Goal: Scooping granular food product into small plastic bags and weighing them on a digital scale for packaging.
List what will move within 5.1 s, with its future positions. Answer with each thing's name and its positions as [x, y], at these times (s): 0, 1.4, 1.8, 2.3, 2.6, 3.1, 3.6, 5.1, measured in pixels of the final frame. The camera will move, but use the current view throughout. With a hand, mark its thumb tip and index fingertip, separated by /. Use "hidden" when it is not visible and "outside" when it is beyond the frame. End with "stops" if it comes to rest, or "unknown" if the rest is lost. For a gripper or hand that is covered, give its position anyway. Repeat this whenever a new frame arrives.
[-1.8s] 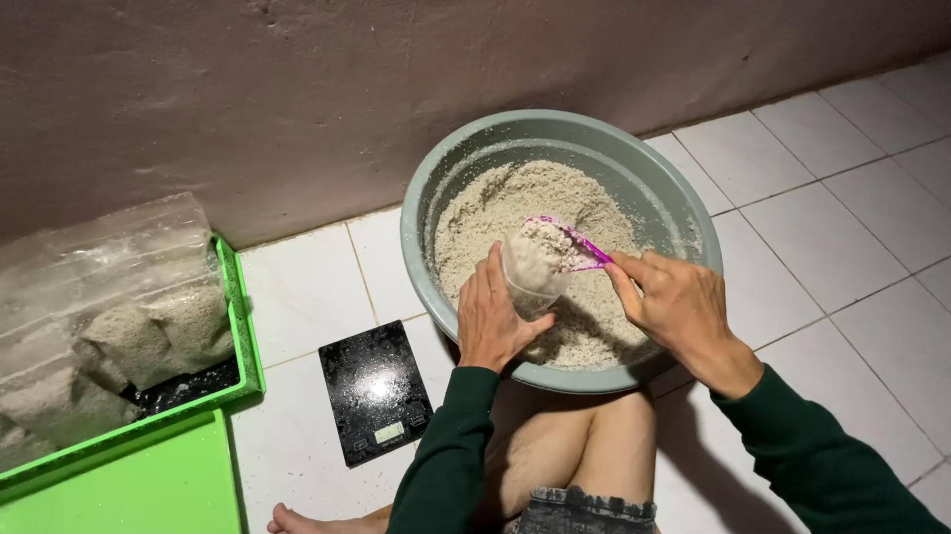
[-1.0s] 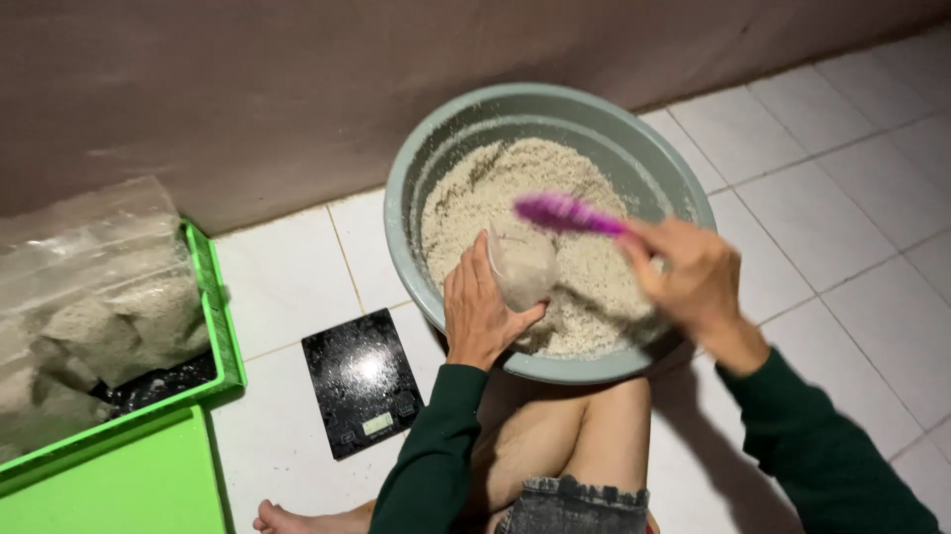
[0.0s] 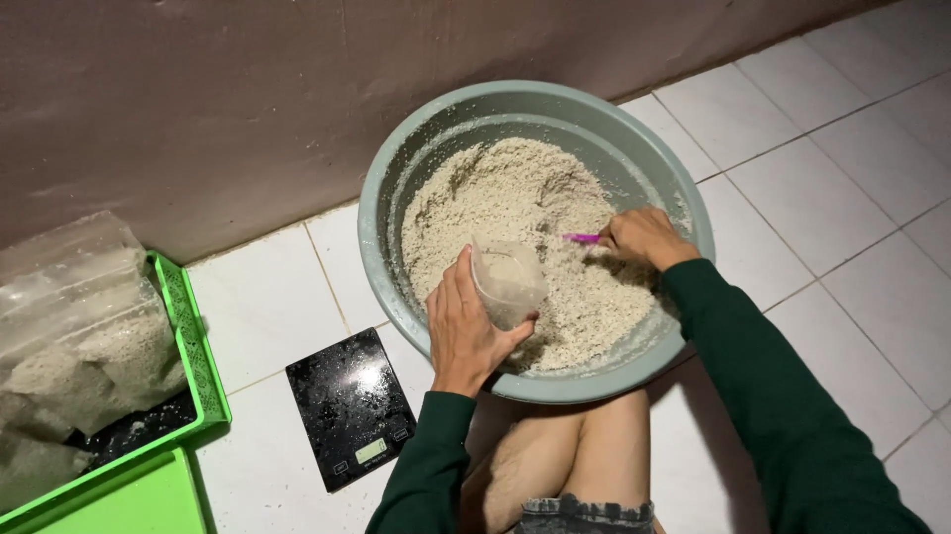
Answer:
purple plastic scoop: [580, 237] [566, 254] [557, 256] [546, 254] [582, 203] [575, 195] [585, 246] [564, 243]
right hand: [606, 243]/[616, 246] [610, 268]/[591, 271] [594, 273]/[593, 265] [588, 271]/[589, 266] [626, 225]/[624, 224] [595, 197]/[600, 207] [610, 243]/[617, 251] [598, 258]/[591, 252]

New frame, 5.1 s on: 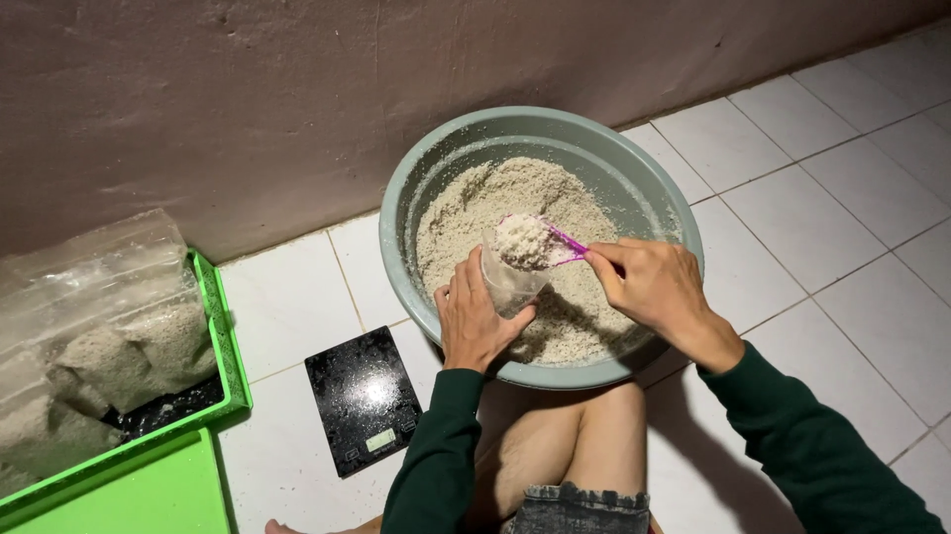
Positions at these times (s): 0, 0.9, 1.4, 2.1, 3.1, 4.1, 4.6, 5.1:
purple plastic scoop: [562, 246] [550, 249] [552, 253] [574, 267] [527, 261] [522, 245] [520, 247] [514, 247]
small clear plastic bag of grains: [513, 276] [511, 279] [511, 282] [498, 283] [489, 299] [489, 302] [488, 311] [482, 306]
left hand: [531, 310]/[481, 247] [529, 311]/[477, 250] [530, 311]/[478, 249] [510, 287]/[458, 238] [467, 249]/[467, 240] unknown
right hand: [592, 259]/[587, 255] [587, 266]/[586, 262] [591, 267]/[590, 262] [612, 299]/[603, 292] [561, 278]/[555, 272] [504, 322]/[521, 305] [509, 327]/[517, 323] [509, 327]/[510, 319]

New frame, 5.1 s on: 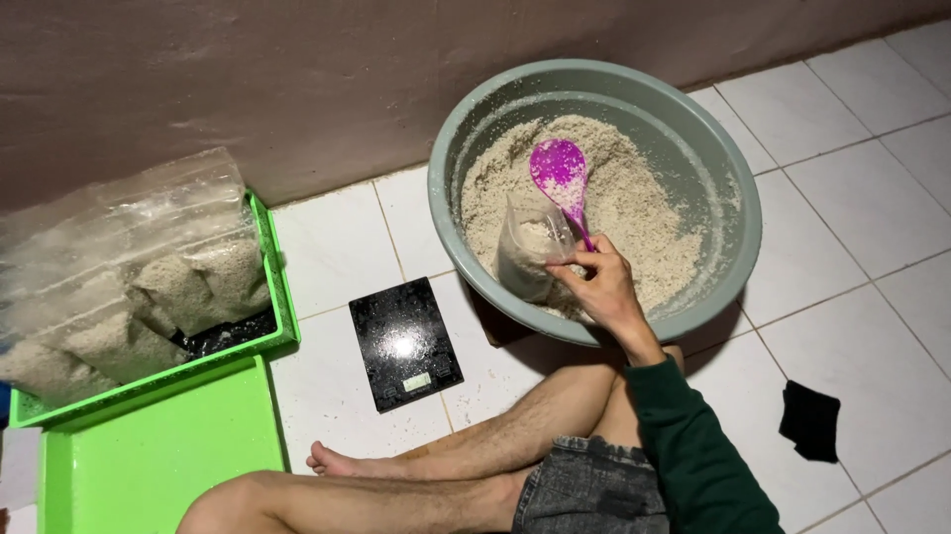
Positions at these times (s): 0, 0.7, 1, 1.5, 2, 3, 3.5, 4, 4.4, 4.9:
purple plastic scoop: [568, 191] [552, 179] [651, 139] [613, 188] [646, 221] [616, 186] [611, 188] [649, 200] [646, 241] [646, 241]
small clear plastic bag of grains: [530, 249] [534, 220] [541, 213] [542, 217] [555, 207] [565, 213] [563, 217] [569, 212] [564, 213] [537, 239]
left hand: outside/[464, 465] [563, 238]/[506, 184] [568, 246]/[512, 176] [561, 247]/[516, 179] [575, 240]/[523, 173] [575, 256]/[536, 180] [575, 258]/[534, 181] [583, 254]/[540, 177] [579, 225]/[540, 186] [517, 203]/[517, 195]
right hand: [555, 272]/[557, 264] [576, 243]/[577, 240] [665, 144]/[677, 151] [636, 185]/[642, 191] [674, 218]/[682, 237] [648, 199]/[653, 198] [652, 195]/[658, 192] [682, 209]/[690, 215] [626, 232]/[624, 223] [562, 237]/[571, 234]

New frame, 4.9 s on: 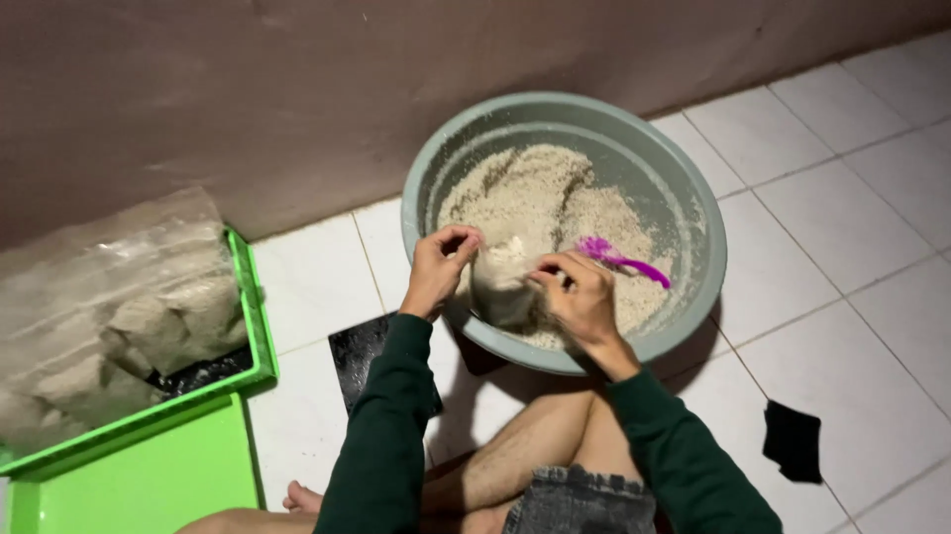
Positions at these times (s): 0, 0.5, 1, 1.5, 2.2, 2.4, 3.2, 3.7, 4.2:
small clear plastic bag of grains: [504, 276] [509, 278] [516, 272] [432, 256] [345, 390] [355, 391] [385, 375] [383, 374] [377, 373]
left hand: [482, 241]/[482, 234] [470, 240]/[468, 240] [483, 251]/[482, 248] [386, 256]/[378, 258] [313, 400]/[314, 397] [325, 403]/[325, 400] [337, 420]/[336, 388] [327, 419]/[329, 386] [373, 426]/[327, 347]
right hand: [527, 273]/[535, 270] [552, 260]/[554, 265] [554, 259]/[548, 262] [469, 235]/[476, 240] [384, 369]/[378, 369] [390, 370]/[385, 372] [410, 378]/[401, 355] [406, 366]/[401, 351] [406, 361]/[391, 350]

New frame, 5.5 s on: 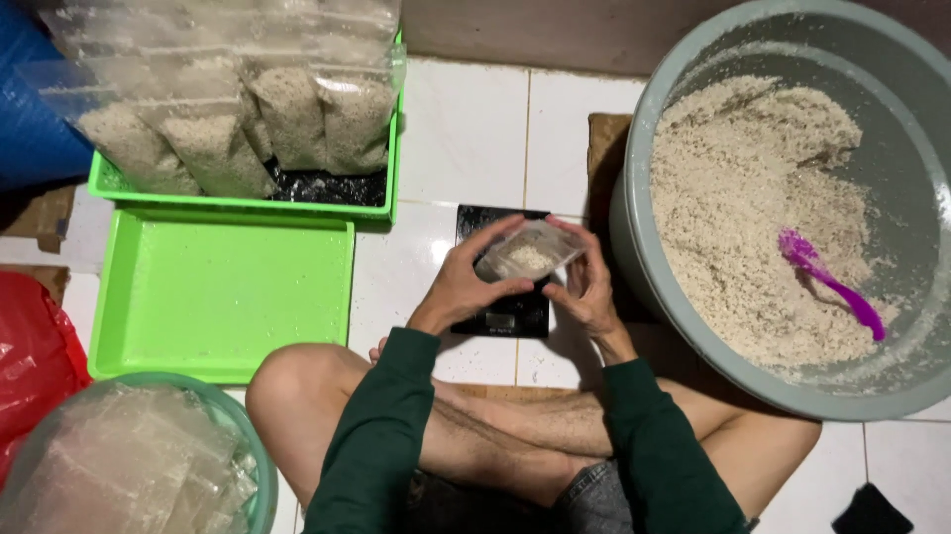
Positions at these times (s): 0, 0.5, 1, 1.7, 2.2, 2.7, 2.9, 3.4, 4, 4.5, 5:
purple plastic scoop: [820, 274] [820, 274] [820, 274] [820, 274] [851, 226] [853, 228] [857, 227] [847, 238] outside [917, 183] [902, 186]
small clear plastic bag of grains: [528, 257] [524, 250] [524, 249] [786, 214] [785, 192] [770, 196] [776, 198] [781, 199] [792, 197] [790, 198] [782, 200]
left hand: [537, 293]/[523, 218] [499, 259]/[488, 233] [480, 237]/[486, 231] [752, 170]/[759, 162] [802, 247]/[772, 133] [768, 243]/[764, 139] [774, 246]/[770, 139] [787, 249]/[771, 137] stops
right hand: [535, 294]/[561, 223] [563, 258]/[563, 245] [561, 263]/[563, 267] [820, 247]/[833, 251] [857, 238]/[860, 236] [894, 225]/[891, 218] [893, 230]/[894, 248] [886, 258]/[871, 261] outside outside outside

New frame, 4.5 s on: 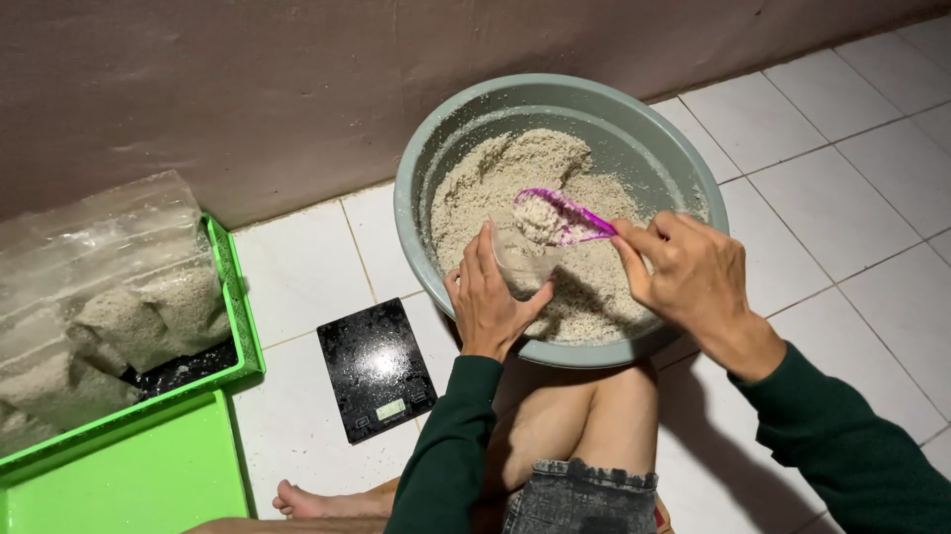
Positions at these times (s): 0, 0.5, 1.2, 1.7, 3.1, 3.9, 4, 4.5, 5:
purple plastic scoop: [576, 221] [573, 224] [605, 246] [610, 202] [648, 278] stops
small clear plastic bag of grains: [525, 255] [521, 259] [523, 261] [524, 257] [511, 276] [511, 237] [482, 246] [366, 377] [382, 367]
left hand: [550, 285]/[487, 223] [549, 286]/[487, 223] [548, 290]/[487, 226] [552, 287]/[485, 225] [475, 259]/[486, 241] [468, 243]/[465, 235] [441, 250]/[438, 250] [334, 386]/[330, 387] [351, 387]/[348, 382]
right hand: [621, 234]/[621, 235] [625, 241]/[622, 229] [636, 254]/[635, 259] [661, 232]/[655, 226] [537, 301]/[540, 284] [557, 232]/[560, 233] [530, 235]/[537, 234] [402, 356]/[401, 361] [409, 351]/[409, 351]

